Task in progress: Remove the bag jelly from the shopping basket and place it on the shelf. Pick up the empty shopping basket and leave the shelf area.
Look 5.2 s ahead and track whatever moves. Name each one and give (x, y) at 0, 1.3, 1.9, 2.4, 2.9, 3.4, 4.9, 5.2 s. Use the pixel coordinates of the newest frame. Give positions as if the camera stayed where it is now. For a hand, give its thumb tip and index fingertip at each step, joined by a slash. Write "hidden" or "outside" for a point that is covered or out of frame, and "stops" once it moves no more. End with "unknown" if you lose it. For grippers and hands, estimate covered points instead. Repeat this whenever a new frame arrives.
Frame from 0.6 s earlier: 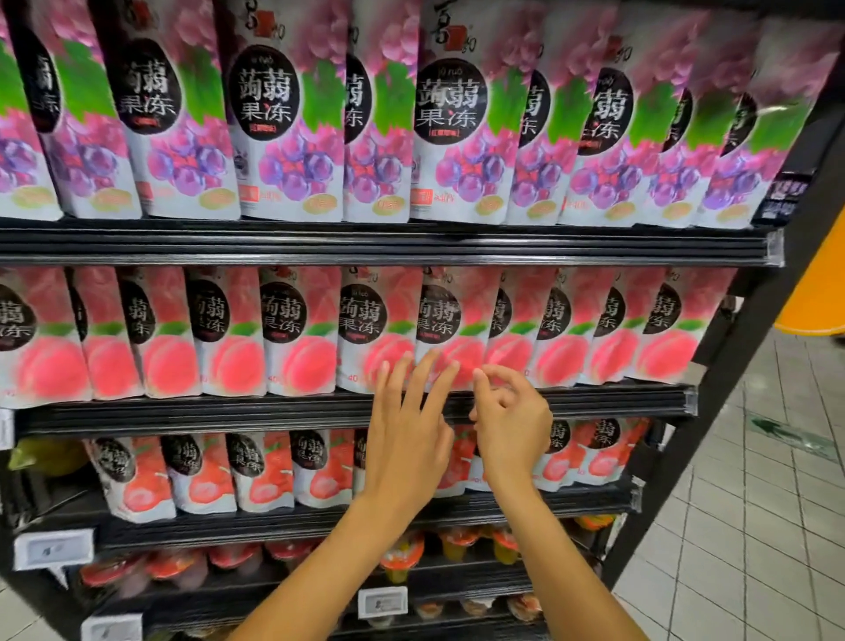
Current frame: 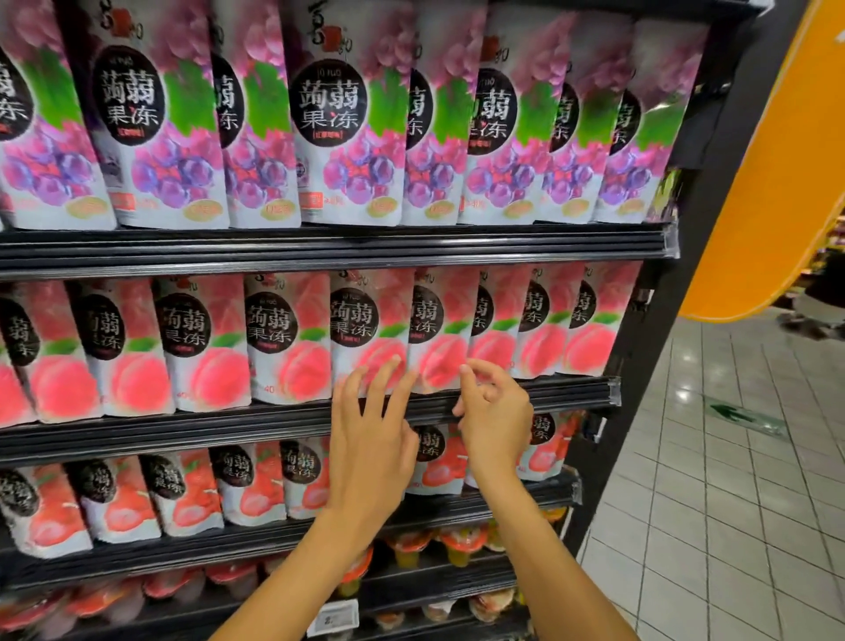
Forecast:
left hand: (397, 425)/(406, 371) (485, 428)/(499, 372) (489, 439)/(495, 379) (442, 455)/(454, 430) outside outside unknown
right hand: (470, 361)/(466, 358) (581, 351)/(578, 353) (575, 356)/(575, 353) (538, 381)/(545, 389) (370, 574)/(370, 582) outside outside outside

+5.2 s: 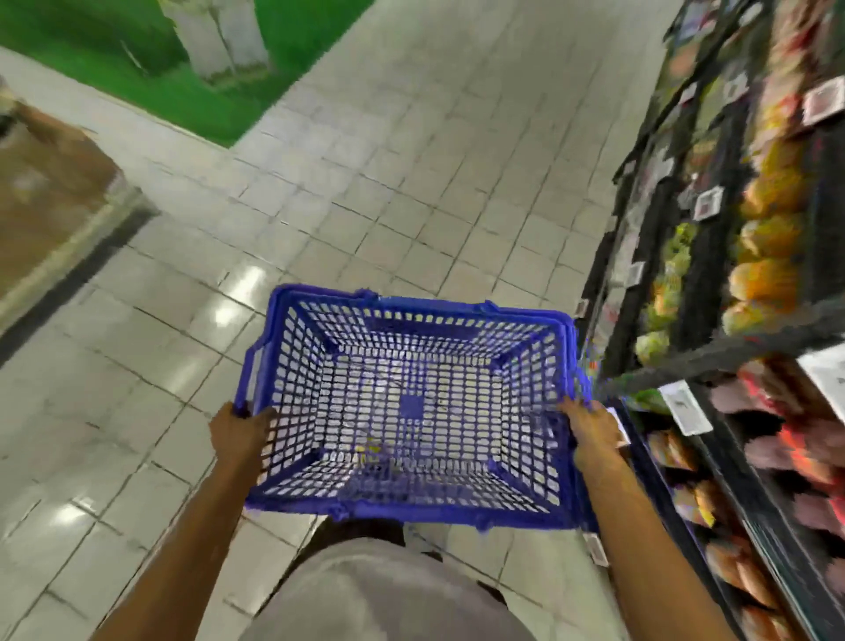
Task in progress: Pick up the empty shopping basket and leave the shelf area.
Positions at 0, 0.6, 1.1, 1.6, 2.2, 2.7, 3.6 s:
blue plastic shopping basket: (415, 406) (296, 204) (215, 66) outside outside outside (174, 94)
left hand: (276, 411)/(258, 412) (178, 238)/(168, 245) (119, 113)/(119, 127) (41, 23)/(49, 40) outside (62, 40)/(68, 42) (139, 128)/(144, 134)
right hand: (554, 406)/(560, 405) (411, 167)/(414, 164) (303, 11)/(305, 9) outside outside outside (212, 64)/(208, 59)

